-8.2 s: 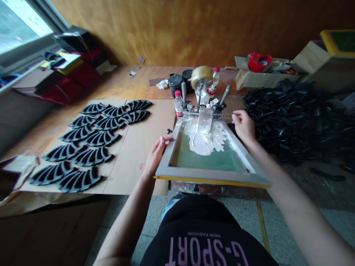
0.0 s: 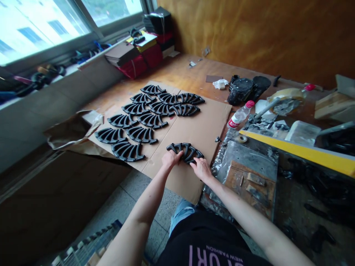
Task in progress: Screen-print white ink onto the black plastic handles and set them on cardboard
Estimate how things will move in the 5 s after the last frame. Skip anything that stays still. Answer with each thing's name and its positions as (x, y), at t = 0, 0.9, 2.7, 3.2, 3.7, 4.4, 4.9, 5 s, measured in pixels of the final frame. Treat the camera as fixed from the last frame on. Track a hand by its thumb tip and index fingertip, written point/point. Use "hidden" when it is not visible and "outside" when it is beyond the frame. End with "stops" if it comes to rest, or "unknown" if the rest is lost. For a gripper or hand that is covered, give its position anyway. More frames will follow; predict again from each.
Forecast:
yellow-edged printing screen frame: (305, 144) (305, 144) (305, 144) (305, 144) (305, 144) (305, 144) (318, 187) (284, 195)
black plastic handle: (198, 155) (195, 136) hidden hidden (208, 135) stops
black plastic handle: (192, 153) (190, 132) hidden hidden (202, 133) stops
black plastic handle: (186, 151) (186, 127) hidden hidden (198, 133) stops
black plastic handle: (179, 149) (181, 125) hidden hidden (193, 132) stops
black plastic handle: (172, 149) (175, 120) hidden hidden (190, 132) stops
black plastic handle: hidden hidden hidden (292, 194) (303, 198) (255, 185) (256, 187) hidden
roll of clear packing tape: (287, 100) (287, 100) (287, 100) (287, 100) (287, 100) (287, 100) (308, 105) (320, 101)
left hand: (182, 151)/(173, 155) (190, 145)/(189, 137) unknown
right hand: (192, 163)/(194, 159) (189, 153)/(191, 145) (304, 183)/(303, 176) (295, 194)/(296, 191) (305, 204)/(306, 201) (261, 193)/(265, 188) (268, 207)/(261, 201) (310, 197)/(298, 191)

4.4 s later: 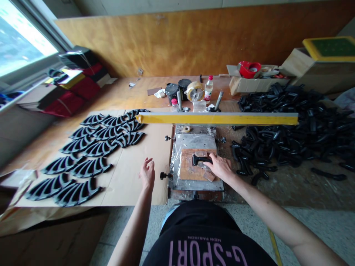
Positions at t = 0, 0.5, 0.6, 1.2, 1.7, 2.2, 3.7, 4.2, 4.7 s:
yellow-edged printing screen frame: (211, 119) (209, 138) (204, 154) (199, 159) (199, 159) (209, 118) (205, 150) (207, 149) (204, 158)
small ink-covered squeegee: (200, 107) (200, 107) (200, 107) (200, 161) (200, 157) (196, 127) stops
black plastic handle: (202, 159) (200, 160) hidden hidden hidden (151, 171) stops
left hand: (153, 160)/(153, 158) (156, 131)/(167, 131) (164, 148)/(170, 147) (176, 163)/(175, 158) (176, 162)/(173, 157) (155, 123)/(166, 124) (161, 142)/(171, 143) (160, 141)/(170, 141) (168, 152)/(173, 151)
right hand: (204, 162)/(208, 157) (206, 169)/(203, 168) (225, 147)/(221, 147) (204, 161)/(200, 162) (198, 160)/(195, 157) (213, 148)/(217, 149) unknown

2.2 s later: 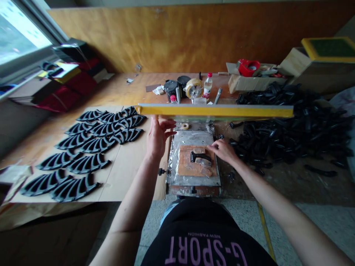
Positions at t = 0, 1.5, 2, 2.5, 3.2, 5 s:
yellow-edged printing screen frame: (208, 114) (203, 146) (204, 146) (201, 154) (196, 154) (213, 114)
small ink-covered squeegee: (200, 101) (200, 101) (200, 101) (200, 101) (201, 158) (198, 101)
left hand: (154, 118)/(165, 120) (159, 137)/(169, 139) (159, 136)/(168, 136) (166, 148)/(171, 147) (175, 158)/(174, 155) (151, 161)/(151, 167)

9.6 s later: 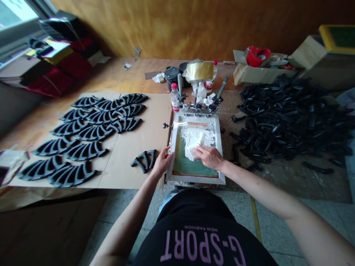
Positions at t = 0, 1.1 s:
yellow-edged printing screen frame: (196, 147) (208, 111)
small ink-covered squeegee: (196, 152) (203, 95)
left hand: (174, 153)/(172, 148) (175, 154)/(181, 158)

